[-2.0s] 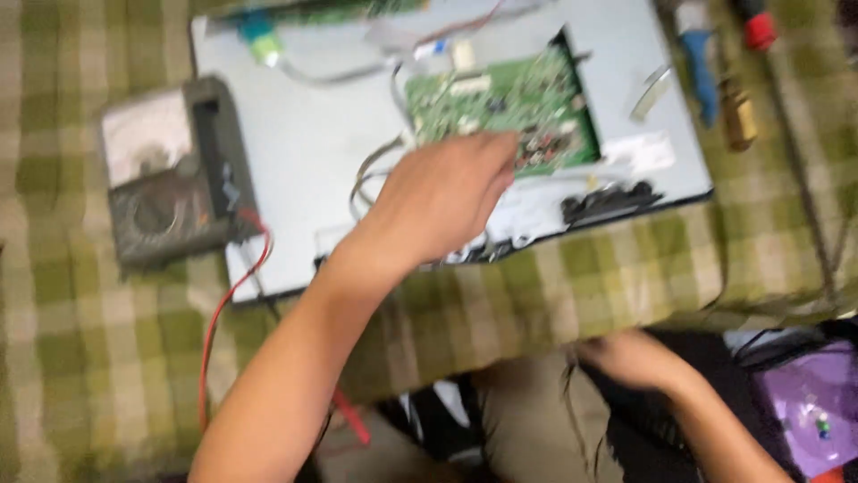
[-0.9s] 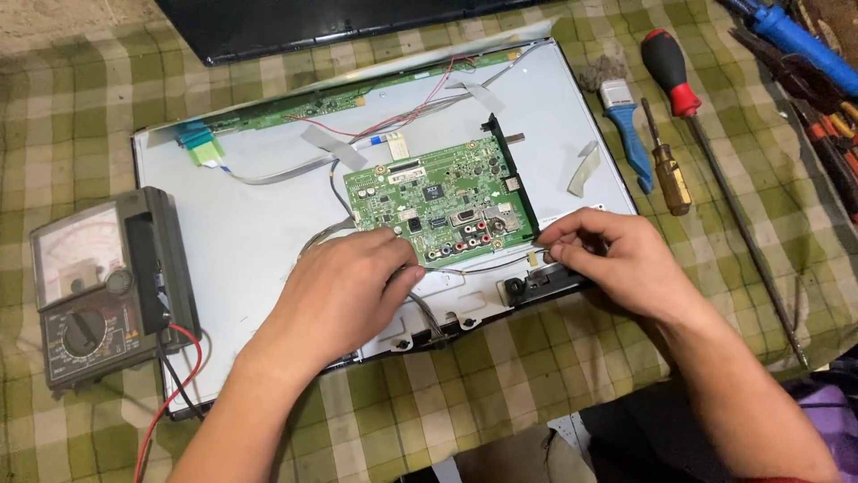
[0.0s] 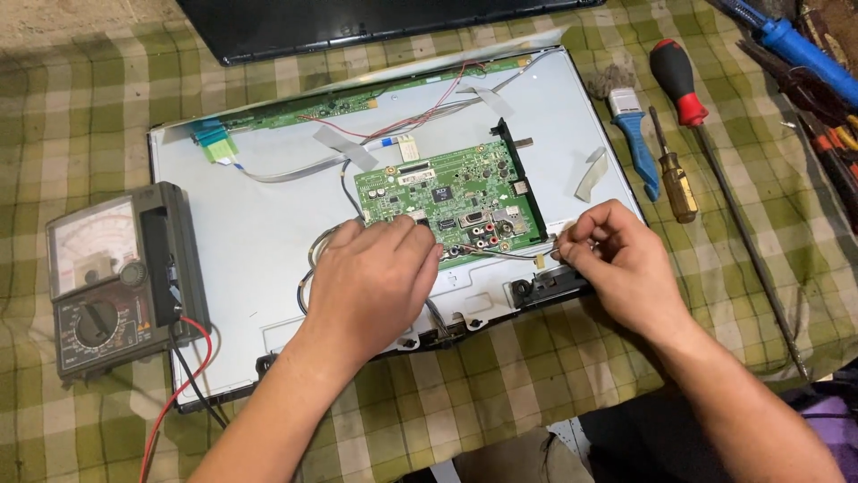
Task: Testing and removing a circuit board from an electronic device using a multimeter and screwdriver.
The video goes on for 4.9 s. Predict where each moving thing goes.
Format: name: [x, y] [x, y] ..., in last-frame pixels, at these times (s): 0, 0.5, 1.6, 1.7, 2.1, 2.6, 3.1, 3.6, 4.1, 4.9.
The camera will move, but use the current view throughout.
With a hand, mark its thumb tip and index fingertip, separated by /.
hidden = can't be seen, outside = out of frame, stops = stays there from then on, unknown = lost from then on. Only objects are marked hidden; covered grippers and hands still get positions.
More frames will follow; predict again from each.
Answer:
long screwdriver with red and black handle: [723, 184] [723, 184] [723, 184] [723, 184] [797, 145] outside [750, 182] [734, 86] outside [796, 25]
thin black and white speaker wire: [496, 254] [499, 257] [492, 335] [492, 331] [495, 317] [487, 317] stops
left hand: [436, 248]/[423, 258] [445, 264]/[429, 269] [482, 372]/[450, 378] [488, 359]/[438, 374] [487, 312]/[455, 306] [406, 256]/[425, 210] [397, 257]/[418, 210] [494, 250]/[491, 197] [589, 236]/[571, 225] [560, 233]/[562, 209]
right hand: [564, 250]/[571, 237] [561, 249]/[571, 239] [805, 150]/[800, 151] [795, 161]/[798, 168] [791, 164]/[785, 179] outside [794, 182]/[734, 159] [685, 163]/[629, 148] unknown

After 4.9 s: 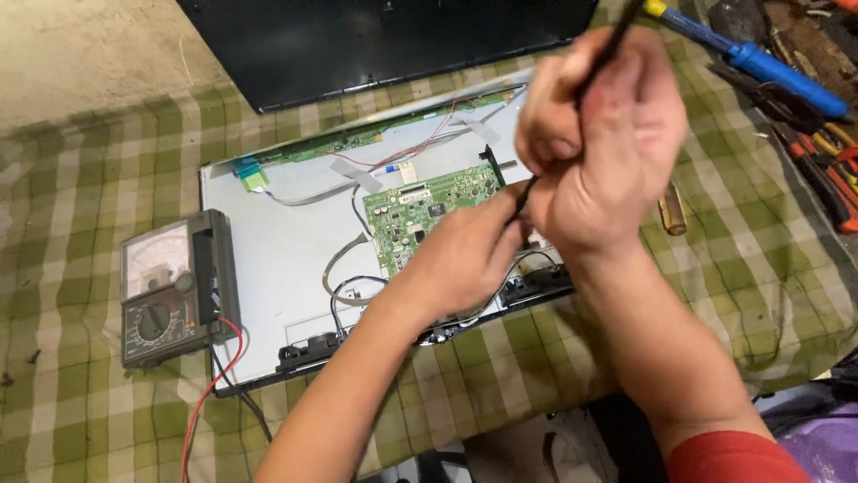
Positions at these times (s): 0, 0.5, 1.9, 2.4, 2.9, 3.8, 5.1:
long screwdriver with red and black handle: [597, 67] [543, 63] [553, 103] [632, 141] [490, 141] [425, 153] [409, 124]
left hand: [518, 228]/[522, 210] [503, 223]/[494, 206] [471, 251]/[488, 224] [468, 234]/[452, 236] [362, 235]/[362, 225] [414, 263]/[422, 253] [395, 268]/[403, 258]
right hand: [617, 60]/[578, 65] [585, 47]/[538, 63] [601, 34]/[564, 21] [728, 70]/[695, 98] [537, 75]/[526, 133] [454, 104]/[438, 54] [443, 124]/[428, 79]

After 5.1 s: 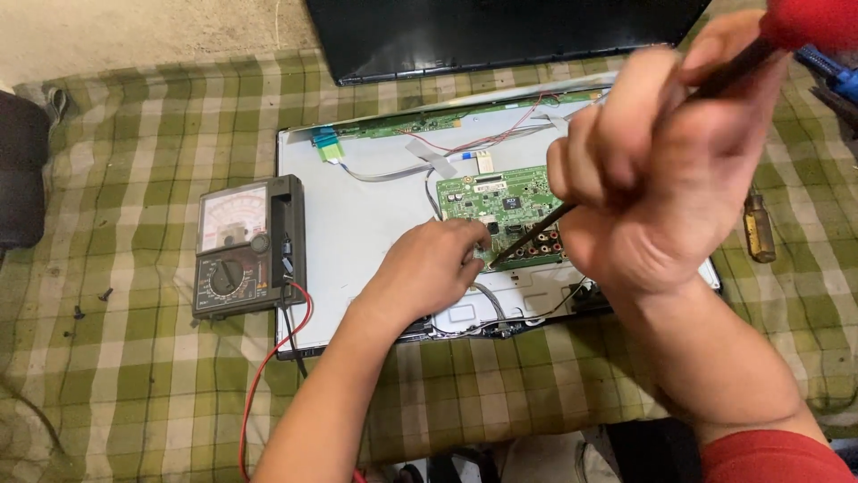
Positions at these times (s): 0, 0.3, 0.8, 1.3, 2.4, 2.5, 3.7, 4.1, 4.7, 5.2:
long screwdriver with red and black handle: [677, 110] [651, 123] [569, 216] hidden [594, 18] [587, 20] outside outside outside [499, 6]
left hand: [474, 260]/[481, 251] [484, 270]/[478, 269] [474, 273]/[480, 274] [350, 199]/[362, 184] [490, 166]/[491, 148] [489, 164]/[488, 151] [475, 120]/[470, 119] [480, 129]/[474, 125] [482, 124]/[475, 126] [468, 140]/[479, 111]
right hand: [736, 114]/[692, 65] [728, 122]/[674, 50] [596, 193]/[594, 173] unknown

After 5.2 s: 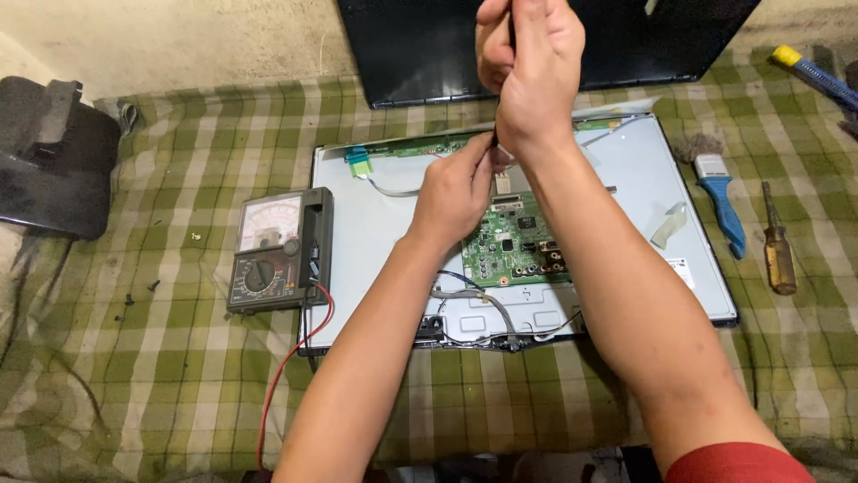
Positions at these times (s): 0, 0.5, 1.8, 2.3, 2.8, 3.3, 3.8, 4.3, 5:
long screwdriver with red and black handle: [509, 47] [490, 57] hidden [506, 72] [498, 72] [511, 68] [514, 77] [695, 57] [720, 44]
left hand: [485, 161]/[496, 136] [479, 166]/[481, 153] [512, 159]/[493, 164] [491, 154]/[505, 135] [497, 161]/[496, 154] [488, 201]/[481, 181] [490, 198]/[484, 191] [393, 129]/[397, 122] [224, 194]/[200, 170]
right hand: outside/[488, 22] [504, 8]/[464, 45] unknown

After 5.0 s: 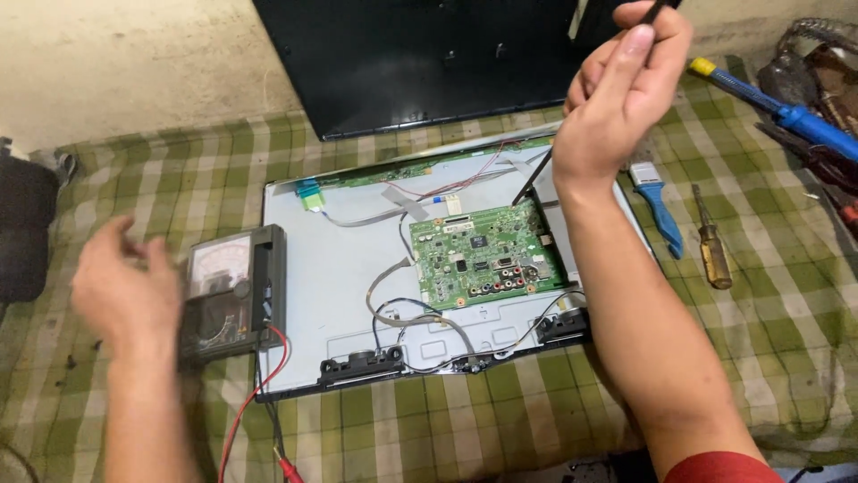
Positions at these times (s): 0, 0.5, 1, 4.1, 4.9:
long screwdriver with red and black handle: [610, 74] [609, 55] [600, 74] [565, 74] [742, 114]
left hand: [165, 241]/[137, 220] [547, 164]/[539, 159] [549, 168]/[535, 175] [540, 148]/[535, 147] [495, 202]/[497, 206]
right hand: [646, 33]/[617, 27] [633, 22]/[606, 29] outside outside [839, 28]/[835, 45]

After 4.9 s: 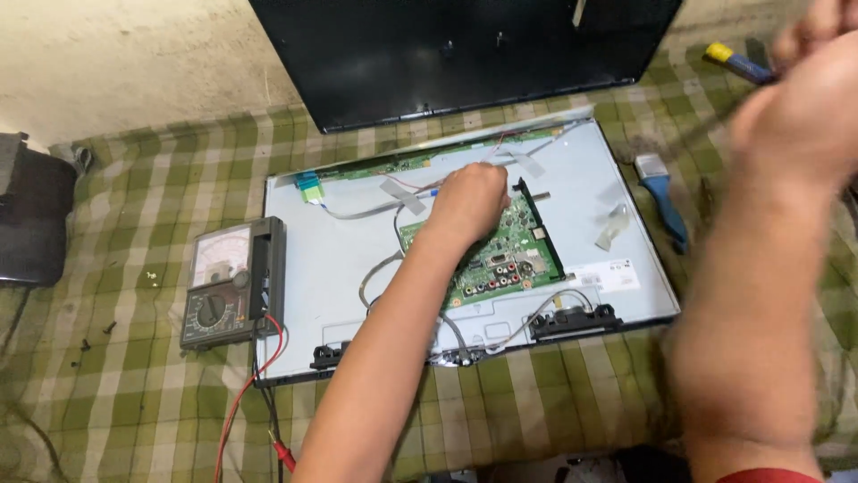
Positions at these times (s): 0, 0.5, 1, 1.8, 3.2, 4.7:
long screwdriver with red and black handle: [744, 107] [730, 165] [732, 192] stops
green circuit board: [485, 251] [485, 251] [482, 255] [499, 211] [127, 353] [432, 220]
thin metal bracket strip: hidden hidden [542, 203] [589, 156] [517, 173] [529, 244]
left hand: [491, 198]/[494, 201] [271, 169]/[254, 162] [124, 309]/[83, 309] [431, 262]/[412, 242] [63, 431]/[79, 401] [380, 225]/[381, 222]
right hand: [851, 13]/[845, 33] [709, 152]/[732, 138] [531, 213]/[547, 221] [570, 171]/[581, 148] [583, 173]/[572, 175] [540, 252]/[559, 271]

